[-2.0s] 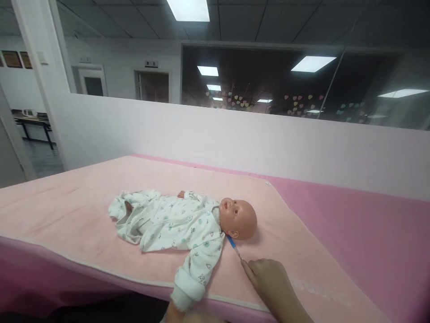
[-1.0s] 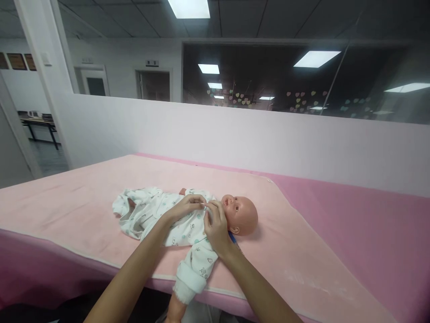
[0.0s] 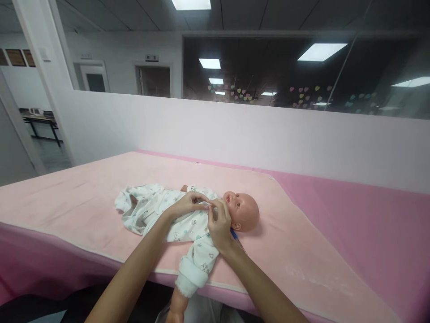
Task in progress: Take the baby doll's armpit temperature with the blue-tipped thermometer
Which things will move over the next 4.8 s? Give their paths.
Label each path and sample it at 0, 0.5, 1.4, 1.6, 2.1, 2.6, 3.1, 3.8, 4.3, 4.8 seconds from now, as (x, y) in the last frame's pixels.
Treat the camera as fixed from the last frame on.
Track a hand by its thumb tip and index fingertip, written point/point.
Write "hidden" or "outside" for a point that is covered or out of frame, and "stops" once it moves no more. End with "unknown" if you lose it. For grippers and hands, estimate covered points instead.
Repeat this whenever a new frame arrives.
left hand: (209, 207)/(211, 203) (208, 207)/(211, 202) (189, 213)/(193, 211) (188, 214)/(190, 212) (190, 214)/(195, 209) (190, 210)/(192, 206) (172, 214)/(176, 212) (173, 206)/(179, 202) (174, 217)/(179, 211) (177, 217)/(176, 214)
right hand: (212, 205)/(208, 202) (211, 209)/(203, 208) (201, 211)/(197, 206) (195, 212)/(195, 212) (193, 212)/(195, 213) (194, 210)/(193, 212) (197, 210)/(197, 214) (197, 211)/(197, 217) (197, 212)/(198, 217) (198, 214)/(198, 219)

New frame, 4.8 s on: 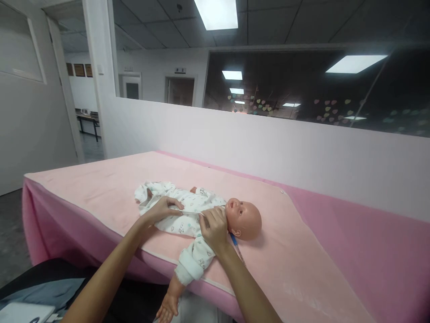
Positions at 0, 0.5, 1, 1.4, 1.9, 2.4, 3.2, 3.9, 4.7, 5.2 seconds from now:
blue-tipped thermometer: (236, 246) (236, 246) (238, 248) (247, 262) (220, 196) hidden hidden hidden hidden hidden
left hand: (183, 214)/(182, 211) (183, 198)/(189, 196) (217, 211)/(221, 206) (213, 191)/(216, 189) (210, 185)/(212, 180) unknown
right hand: (202, 214)/(202, 218) (205, 214)/(202, 209) (240, 253)/(237, 246) (262, 273)/(261, 273) (225, 195)/(222, 201) (213, 193)/(216, 191) (244, 197)/(241, 203) (271, 204)/(264, 204) (254, 204)/(246, 208) (256, 205)/(247, 206)

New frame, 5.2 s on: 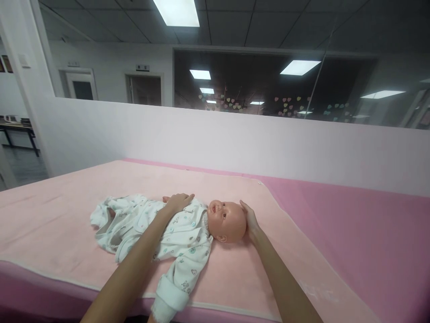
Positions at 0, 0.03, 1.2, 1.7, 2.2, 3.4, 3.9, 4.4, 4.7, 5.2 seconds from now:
right hand: (238, 201)/(229, 205) (239, 201)/(230, 204) (245, 199)/(237, 199) (238, 200)/(225, 204) (237, 200)/(225, 205) (237, 200)/(227, 204) stops

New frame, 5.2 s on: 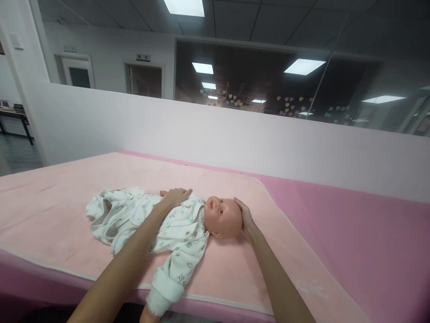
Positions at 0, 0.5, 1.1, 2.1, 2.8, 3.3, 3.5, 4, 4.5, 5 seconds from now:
blue-tipped thermometer: hidden hidden hidden hidden hidden (211, 174) (210, 172) (214, 164) stops
left hand: (191, 190)/(187, 199) (191, 191)/(188, 198) (191, 191)/(188, 199) (188, 184)/(189, 193) (189, 188)/(187, 197) (189, 199)/(192, 203) (189, 184)/(192, 180) (198, 187)/(199, 189) (201, 187)/(202, 190) (201, 188)/(201, 191)
right hand: (236, 197)/(228, 200) (235, 197)/(226, 201) (242, 193)/(235, 195) (193, 203)/(188, 204) (204, 190)/(202, 194) (229, 168)/(227, 169) (229, 167)/(229, 168) (231, 164)/(232, 165) (231, 163)/(232, 163) (233, 162)/(234, 162)

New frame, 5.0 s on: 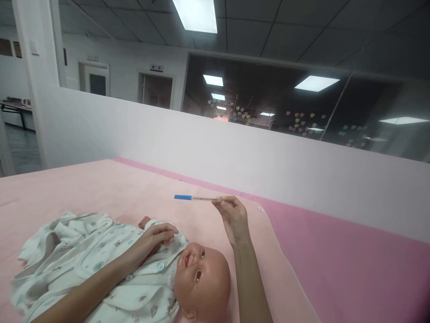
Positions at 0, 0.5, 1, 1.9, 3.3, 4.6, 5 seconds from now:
blue-tipped thermometer: (198, 198) (199, 196) (196, 196) outside hidden hidden hidden
white patterned baby onesie: (107, 271) (107, 271) (107, 271) (107, 271) (116, 275) stops
left hand: (176, 231)/(178, 233) (176, 231)/(178, 233) (173, 233)/(176, 237) (154, 274)/(164, 270) (154, 265)/(159, 264) (151, 269)/(160, 261) (154, 262)/(165, 257)
right hand: (222, 201)/(224, 199) (222, 201)/(226, 198) (220, 202)/(224, 200) outside (153, 279)/(151, 270) (152, 280)/(150, 264) (152, 276)/(152, 261)

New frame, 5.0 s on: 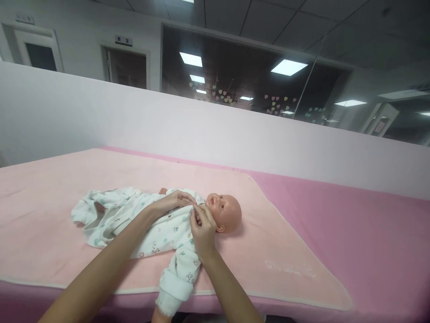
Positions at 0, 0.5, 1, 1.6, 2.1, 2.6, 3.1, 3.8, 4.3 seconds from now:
left hand: (193, 204)/(197, 203) (191, 209)/(197, 206) (189, 208)/(197, 204) (192, 206)/(198, 203) (191, 207)/(197, 205) (190, 208)/(197, 206) (185, 206)/(193, 202) (168, 220)/(176, 206) (170, 220)/(174, 213)
right hand: (195, 210)/(191, 204) (195, 212)/(191, 204) (194, 212)/(192, 206) (195, 212)/(191, 208) (195, 212)/(193, 207) (195, 211)/(191, 209) (194, 213)/(187, 206) (179, 212)/(176, 212) (181, 211)/(177, 213)

